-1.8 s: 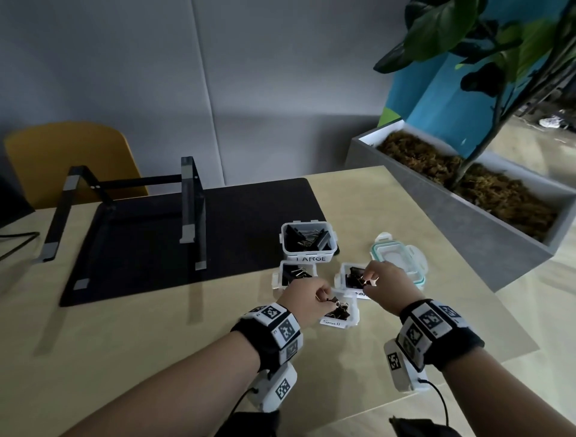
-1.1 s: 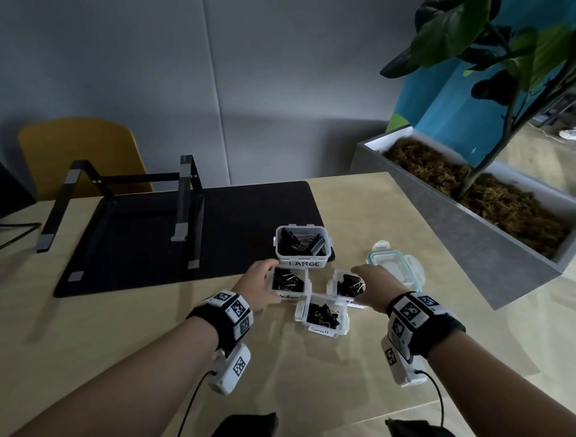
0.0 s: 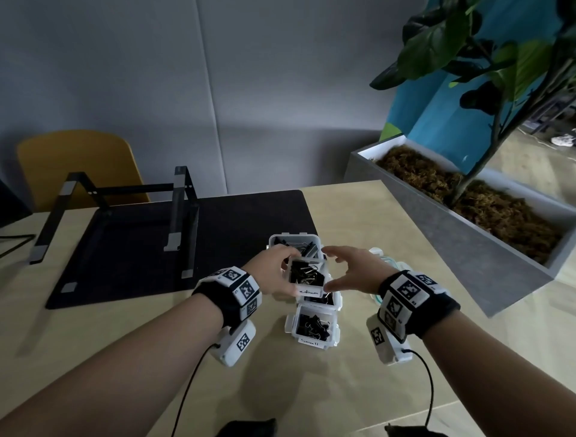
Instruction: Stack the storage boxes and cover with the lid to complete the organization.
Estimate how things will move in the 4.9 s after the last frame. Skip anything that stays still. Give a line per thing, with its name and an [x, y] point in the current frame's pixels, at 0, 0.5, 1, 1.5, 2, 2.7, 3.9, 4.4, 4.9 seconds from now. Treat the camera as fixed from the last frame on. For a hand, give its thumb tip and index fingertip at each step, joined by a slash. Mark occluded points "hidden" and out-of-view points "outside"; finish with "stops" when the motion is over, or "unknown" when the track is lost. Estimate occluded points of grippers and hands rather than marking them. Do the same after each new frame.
clip box labeled "Medium": [307, 278] [322, 283] stops
left hand: [299, 290]/[301, 256] [316, 297]/[318, 261] [317, 298]/[316, 259] [281, 289]/[294, 275] [296, 294]/[308, 281] [302, 275]/[305, 280] [323, 294]/[320, 264] stops
right hand: [324, 287]/[321, 248] [336, 297]/[331, 262] [331, 297]/[327, 262] [324, 295]/[323, 264] [324, 297]/[322, 263] [325, 298]/[317, 262] [332, 278]/[335, 275] [333, 280]/[341, 285] [332, 282]/[344, 289]

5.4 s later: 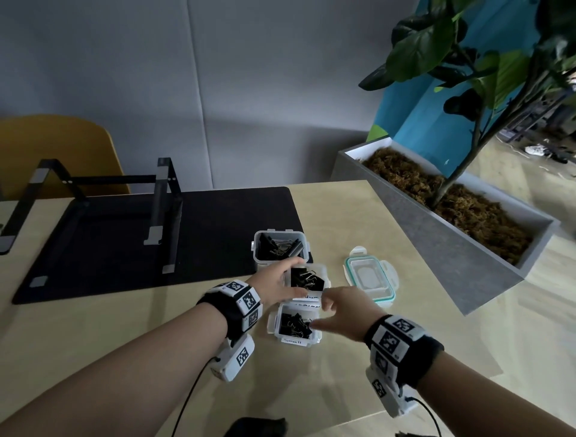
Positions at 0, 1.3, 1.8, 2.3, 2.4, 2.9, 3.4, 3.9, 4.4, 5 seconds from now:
clip box labeled "Small": [296, 326] [307, 267] [306, 271] stops
left hand: [309, 291]/[304, 260] [300, 294]/[298, 266] [300, 299]/[300, 274] [265, 276]/[286, 263] [275, 270]/[288, 261] [308, 284]/[304, 247] [304, 285]/[304, 246] [304, 288]/[304, 247] stops
right hand: [309, 324]/[324, 313] [318, 280]/[302, 241] [314, 285]/[300, 248] [314, 286]/[300, 249] [314, 287]/[300, 249] [317, 263]/[326, 253] [317, 264]/[328, 264] [316, 264]/[326, 261] [358, 263]/[367, 263] [354, 286]/[382, 267]

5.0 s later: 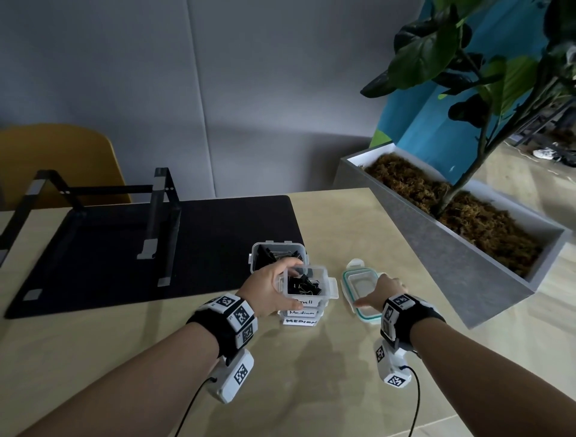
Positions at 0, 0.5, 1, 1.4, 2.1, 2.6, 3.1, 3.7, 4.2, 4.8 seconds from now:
small clear lid: [364, 288] [352, 281] [308, 274] [305, 280] [304, 279] [305, 276] [304, 282] [302, 286] stops
teal-rimmed lid with yellow sticker: [365, 294] [365, 294] [365, 294] [365, 294] [365, 294] [365, 294] [365, 294] [350, 273] [297, 217] [278, 244]
left hand: [302, 307]/[302, 263] [300, 308]/[300, 261] [300, 310]/[299, 272] [286, 306]/[286, 277] [294, 279]/[293, 272] [291, 278]/[290, 262] [298, 284]/[302, 269] [262, 249]/[265, 241] [273, 229]/[273, 224] [262, 256]/[249, 254]
right hand: [354, 301]/[384, 280] [357, 270]/[357, 267] [316, 299]/[323, 280] [316, 302]/[302, 265] [310, 288]/[298, 269] [312, 285]/[319, 264] [330, 266]/[332, 285] [346, 267]/[354, 262] [304, 215]/[311, 205] [297, 259]/[310, 250]

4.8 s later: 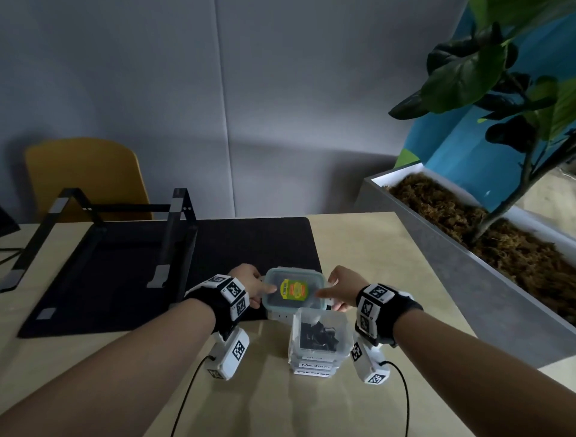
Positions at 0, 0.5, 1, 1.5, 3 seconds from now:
left hand: [277, 288]/[264, 284] [280, 289]/[261, 293] [275, 290]/[265, 292] [276, 290]/[268, 290] [299, 318]/[296, 262]
right hand: [315, 294]/[329, 283] [315, 295]/[333, 299] [314, 294]/[326, 296] [298, 314]/[291, 266] [311, 315]/[306, 261]

